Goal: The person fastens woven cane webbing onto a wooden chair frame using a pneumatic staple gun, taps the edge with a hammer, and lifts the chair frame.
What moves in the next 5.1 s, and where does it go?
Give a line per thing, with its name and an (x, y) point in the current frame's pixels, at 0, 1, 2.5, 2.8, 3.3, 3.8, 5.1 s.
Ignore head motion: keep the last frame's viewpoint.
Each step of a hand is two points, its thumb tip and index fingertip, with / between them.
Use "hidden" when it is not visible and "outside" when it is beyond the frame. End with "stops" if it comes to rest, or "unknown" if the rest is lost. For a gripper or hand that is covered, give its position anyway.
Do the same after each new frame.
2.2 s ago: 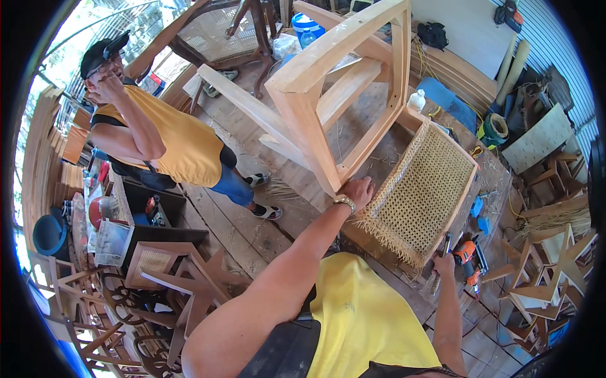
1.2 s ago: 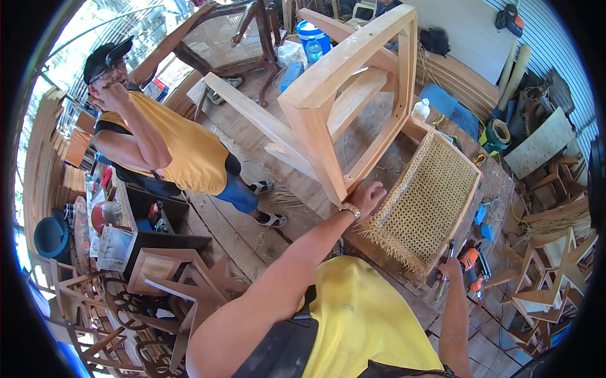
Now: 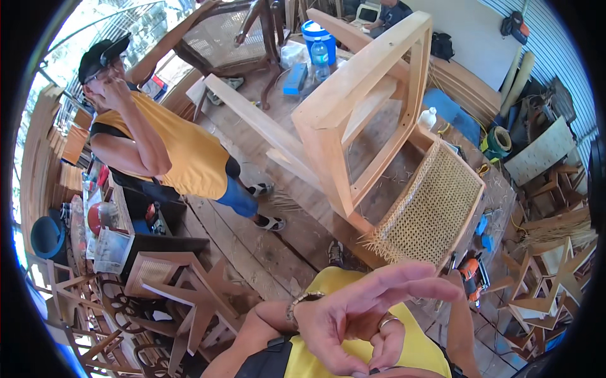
left hand: (357, 371)/(429, 263) (349, 274)/(339, 263) (338, 269)/(332, 271) (333, 270)/(327, 271) (332, 266)/(333, 264) (336, 273)/(335, 267) (337, 262)/(329, 258)
right hand: (439, 272)/(443, 276) (438, 265)/(439, 264) (439, 265)/(440, 266) stops

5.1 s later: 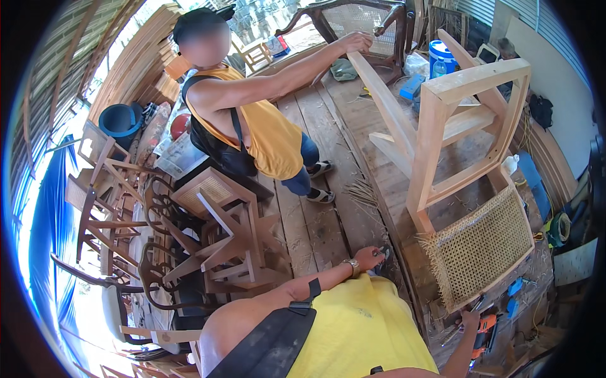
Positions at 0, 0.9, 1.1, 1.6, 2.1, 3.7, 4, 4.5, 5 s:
metal hammer: (467, 315) (476, 312) (476, 312) (485, 312) (460, 338) (449, 349) stops
left hand: (383, 256)/(378, 251) (392, 200)/(393, 214) (391, 206)/(386, 215) (379, 206)/(380, 210) (356, 234)/(354, 234) (480, 99)/(443, 72) (494, 91)/(460, 67) (496, 96)/(459, 68) (480, 91)/(452, 65)
right hand: (463, 309)/(464, 313) (461, 313)/(460, 318) (456, 313)/(455, 320) (455, 310)/(453, 320) (441, 338)/(450, 339) (471, 340)/(476, 338) (467, 355)/(475, 350) (474, 344)/(487, 335) (476, 331)/(482, 328)

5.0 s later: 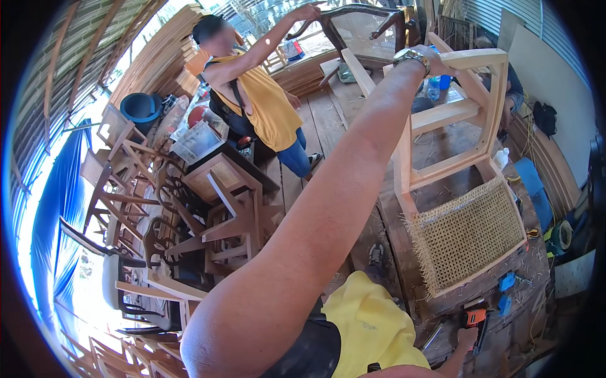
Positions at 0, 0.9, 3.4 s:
left hand: (456, 81)/(434, 61) (454, 81)/(435, 62) (418, 61)/(421, 56)

